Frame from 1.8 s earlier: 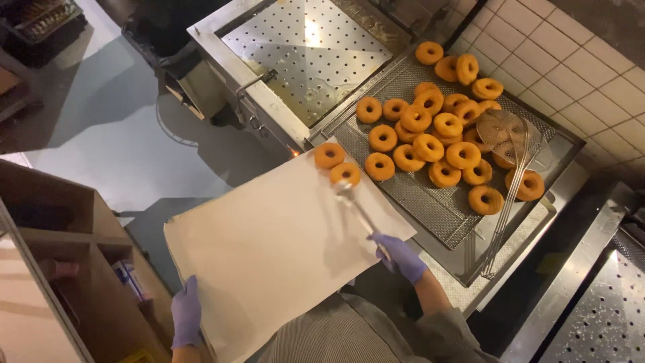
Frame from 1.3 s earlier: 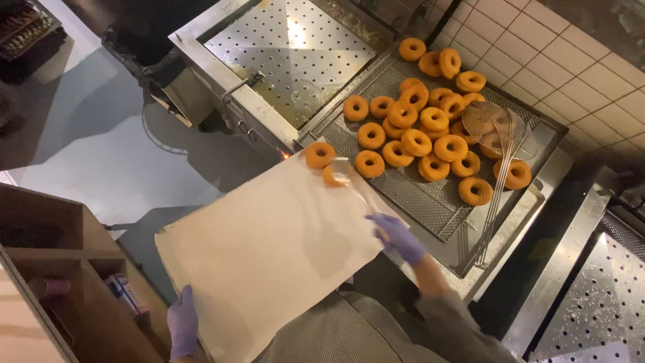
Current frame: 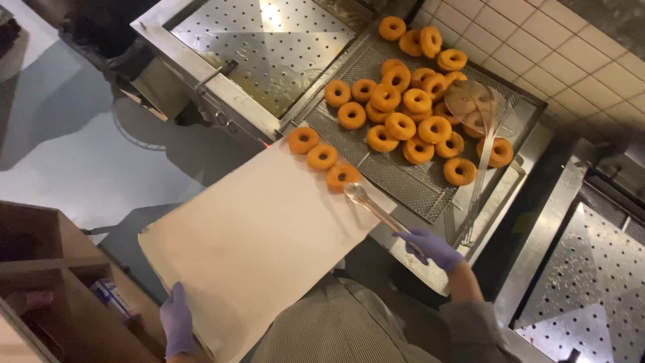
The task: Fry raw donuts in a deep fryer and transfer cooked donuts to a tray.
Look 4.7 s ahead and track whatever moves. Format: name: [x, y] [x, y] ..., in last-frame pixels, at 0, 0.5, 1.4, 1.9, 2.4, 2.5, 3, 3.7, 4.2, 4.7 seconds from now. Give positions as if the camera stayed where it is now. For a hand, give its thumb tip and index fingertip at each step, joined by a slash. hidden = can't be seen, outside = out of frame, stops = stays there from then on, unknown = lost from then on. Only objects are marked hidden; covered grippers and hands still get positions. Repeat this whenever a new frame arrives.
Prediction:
paper-lined tray: [258, 242] [250, 232] [253, 237] [252, 236] [260, 241] [261, 239] [263, 243] [259, 242] stops
metal tongs: [382, 215] [446, 209] [380, 244] [422, 187] [346, 223] [317, 215] [305, 194] [336, 174] [339, 159] [335, 119]
fried donut: [460, 171] [457, 171] [358, 196] stops
fried donut: [418, 149] [418, 149] [418, 149] [417, 153] [305, 195] [273, 196] [266, 162] [264, 156] stops
fried donut: [352, 115] [352, 115] [352, 115] [352, 115] [352, 115] [352, 115] [352, 115] [313, 143] [287, 174] [287, 174]
fried donut: [338, 94] [338, 94] [338, 94] [338, 94] [338, 94] [338, 94] [338, 94] [338, 94] [338, 94] [320, 91]
left hand: [177, 285]/[181, 291] [172, 284]/[180, 288] [174, 285]/[180, 296] [172, 284]/[177, 290] [174, 284]/[179, 294] [174, 285]/[178, 291] [175, 283]/[181, 296] [171, 284]/[179, 297] [167, 284]/[177, 293] [164, 286]/[170, 297]
right hand: [403, 235]/[395, 238] [446, 225]/[433, 224] [405, 267]/[397, 273] [429, 198]/[423, 204] [374, 234]/[370, 244] [340, 224]/[335, 234] [323, 202]/[325, 209] [354, 197]/[346, 202] [352, 188]/[349, 192] [345, 131]/[345, 142]

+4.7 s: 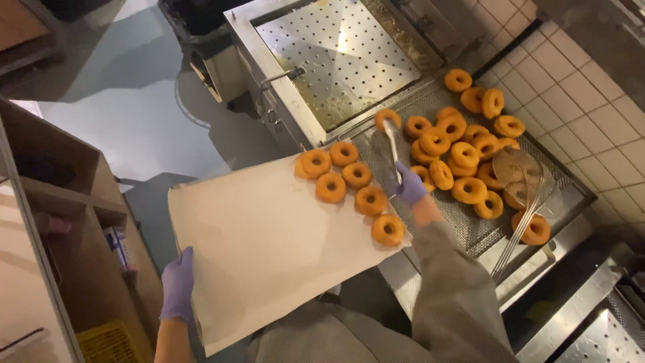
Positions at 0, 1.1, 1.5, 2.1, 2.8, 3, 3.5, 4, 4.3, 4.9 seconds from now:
paper-lined tray: [282, 239] [279, 239] [276, 241] [275, 239] [289, 237] [299, 240] [303, 234] [292, 236] stops
metal tongs: [394, 151] [442, 234] [438, 239] [441, 276] [450, 216] [403, 220] [322, 216] [470, 233] [470, 229] [352, 241]
fried donut: [388, 121] [363, 217] stops
fried donut: [422, 178] [422, 178] [422, 194] [381, 248] stops
fried donut: [440, 174] [440, 174] [440, 174] [440, 174] [445, 180] [382, 187] [297, 172] stops
fried donut: [469, 190] [469, 190] [469, 190] [469, 190] [469, 190] [469, 190] [469, 190] [469, 190] [474, 193] [318, 195]
left hand: [190, 251]/[190, 263] [195, 250]/[194, 260] [193, 252]/[193, 260] [194, 250]/[195, 262] [207, 255]/[208, 266] [213, 256]/[214, 265] [213, 248]/[214, 261] [211, 246]/[209, 256] stops
right hand: [400, 166]/[397, 176] [451, 253]/[444, 265] [450, 261]/[444, 276] [458, 312]/[448, 316] [454, 236]/[444, 242] [422, 249]/[413, 258] [335, 226]/[332, 235] [462, 248]/[453, 251] [469, 243]/[457, 245] [383, 263]/[371, 265]

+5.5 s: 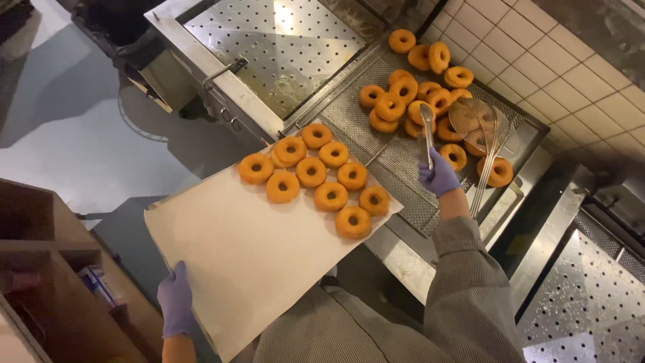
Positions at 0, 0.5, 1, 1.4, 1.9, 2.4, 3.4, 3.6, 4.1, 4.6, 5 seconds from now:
paper-lined tray: [266, 235] [269, 234] [262, 230] [261, 232] [263, 229] [264, 228] [272, 229] [269, 228] [273, 227] [278, 229] [269, 227]
metal tongs: [428, 137] [363, 227] [445, 204] [455, 198] [380, 263] [376, 247] [432, 171] [419, 176] [406, 184] [252, 223] [390, 143]
fried donut: [420, 113] [322, 204] [300, 207] stops
fried donut: [453, 157] [453, 157] [453, 157] [449, 157] [327, 233] [320, 232] stops
fried donut: [416, 127] [416, 127] [416, 127] [416, 127] [416, 127] [416, 127] [418, 133] [405, 137] [394, 144] [226, 185] [219, 182]
right hand: [430, 147]/[422, 156] [392, 244]/[386, 252] [448, 222]/[438, 232] [460, 218]/[447, 221] [416, 280]/[407, 285] [396, 270]/[393, 264] [440, 183]/[428, 189] [432, 188]/[418, 196] [420, 204]/[412, 212] [272, 231]/[266, 245] [396, 154]/[381, 163]

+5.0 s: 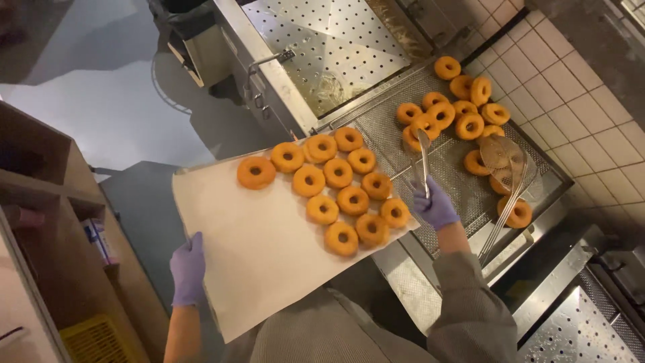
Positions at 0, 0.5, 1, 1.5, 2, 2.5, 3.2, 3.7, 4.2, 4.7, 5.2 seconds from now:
paper-lined tray: [288, 224] [290, 225] [292, 223] [291, 221] [289, 224] [289, 223] [289, 219] [291, 223] [285, 219] [282, 216] [267, 242]
metal tongs: [422, 164] [432, 147] [385, 177] [313, 238] [423, 171] [396, 191] [417, 161] [416, 141] [357, 291] [439, 232] [459, 156]
fried donut: [425, 127] [428, 119] [372, 139] [276, 192] stops
fried donut: [414, 139] [414, 139] [414, 139] [414, 139] [414, 139] [373, 155] [296, 225] stops
fried donut: [408, 113] [408, 113] [408, 113] [408, 113] [408, 113] [408, 113] [408, 113] [411, 106] [311, 256] [317, 258] [317, 258]
left hand: [199, 235]/[198, 248] [199, 237]/[200, 250] [200, 236]/[199, 242] [199, 236]/[201, 249] [198, 235]/[198, 252] [195, 237]/[193, 250] [196, 234]/[195, 250] [199, 237]/[197, 250] [198, 234]/[201, 248] [199, 235]/[203, 242] [181, 253]/[180, 264]
right hand: [426, 177]/[409, 183] [434, 155]/[420, 163] [405, 209]/[397, 214] [337, 249]/[330, 260] [428, 180]/[418, 187] [418, 220]/[414, 234] [425, 177]/[416, 189] [420, 153]/[415, 161] [392, 314]/[388, 328] [450, 258]/[443, 278] [457, 162]/[450, 172]

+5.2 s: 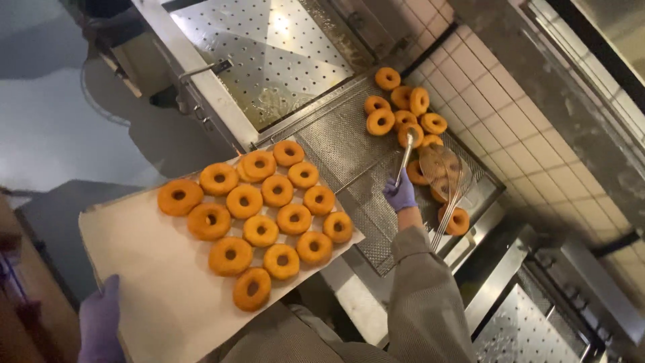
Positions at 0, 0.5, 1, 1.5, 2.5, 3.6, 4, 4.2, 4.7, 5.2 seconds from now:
paper-lined tray: [217, 257] [255, 237] [245, 226] [247, 230] [238, 241] [242, 226] [232, 240] [228, 241] [239, 239] [233, 225]
metal tongs: [404, 161] [318, 195] [190, 247] [167, 223] [378, 146] [236, 267] [379, 147] [404, 139] [367, 181] [245, 291]
fried donut: [410, 135] [289, 152] [161, 202] [159, 195] stops
fried donut: [380, 122] [380, 122] [380, 122] [380, 122] [385, 114] [180, 226] stops
fried donut: [404, 119] [404, 119] [404, 119] [404, 119] [404, 119] [404, 119] [404, 119] [404, 109] [341, 140] [194, 263]
left hand: [116, 278]/[117, 290] [144, 265]/[144, 272] [145, 255]/[155, 265] [145, 256]/[152, 261] [139, 268]/[138, 276] [132, 259]/[143, 268] [133, 268]/[136, 276] [128, 274]/[134, 282] [128, 272]/[135, 276] [121, 258]/[126, 267]
right hand: [403, 167]/[396, 177] [343, 226]/[331, 232] [218, 263]/[231, 257] [197, 242]/[211, 229] [380, 152]/[371, 162] [263, 276]/[271, 276] [377, 172]/[370, 180] [406, 145]/[398, 154] [382, 205]/[376, 215] [284, 313]/[279, 324]

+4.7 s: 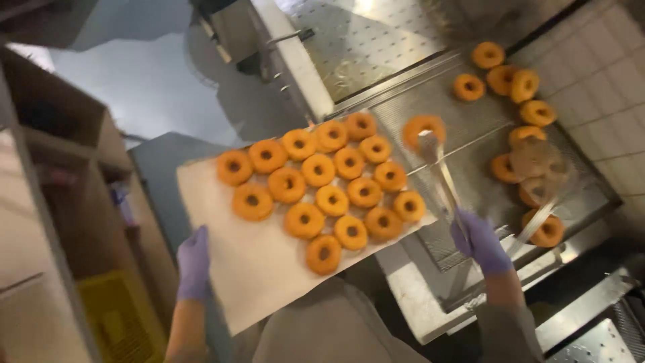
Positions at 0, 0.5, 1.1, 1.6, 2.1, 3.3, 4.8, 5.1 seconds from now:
paper-lined tray: [300, 217] [297, 203] [282, 206] [285, 207] [300, 200] [297, 202] [312, 205] [312, 201]
metal tongs: [444, 182] [303, 269] [472, 206] [467, 214] [361, 302] [303, 293] [248, 202] [272, 197]
fried donut: [424, 133] [262, 234] [272, 232] stops
fried donut: [506, 167] [506, 167] [506, 167] [481, 179] [320, 265] [296, 262] stops
fried donut: hidden hidden hidden [515, 160] [515, 160] [515, 160] [213, 171] [215, 167]
left hand: [204, 229]/[208, 232] [200, 215]/[203, 223] [200, 222]/[206, 234] [201, 223]/[203, 233] [205, 214]/[208, 224] [210, 215]/[214, 223] [228, 227]/[231, 219] [230, 225]/[235, 221]
right hand: [458, 211]/[448, 220] [338, 300]/[330, 308] [471, 216]/[456, 219] [468, 225]/[455, 229] [396, 330]/[386, 343] [333, 319]/[343, 311] [272, 216]/[271, 229] [311, 213]/[310, 221]

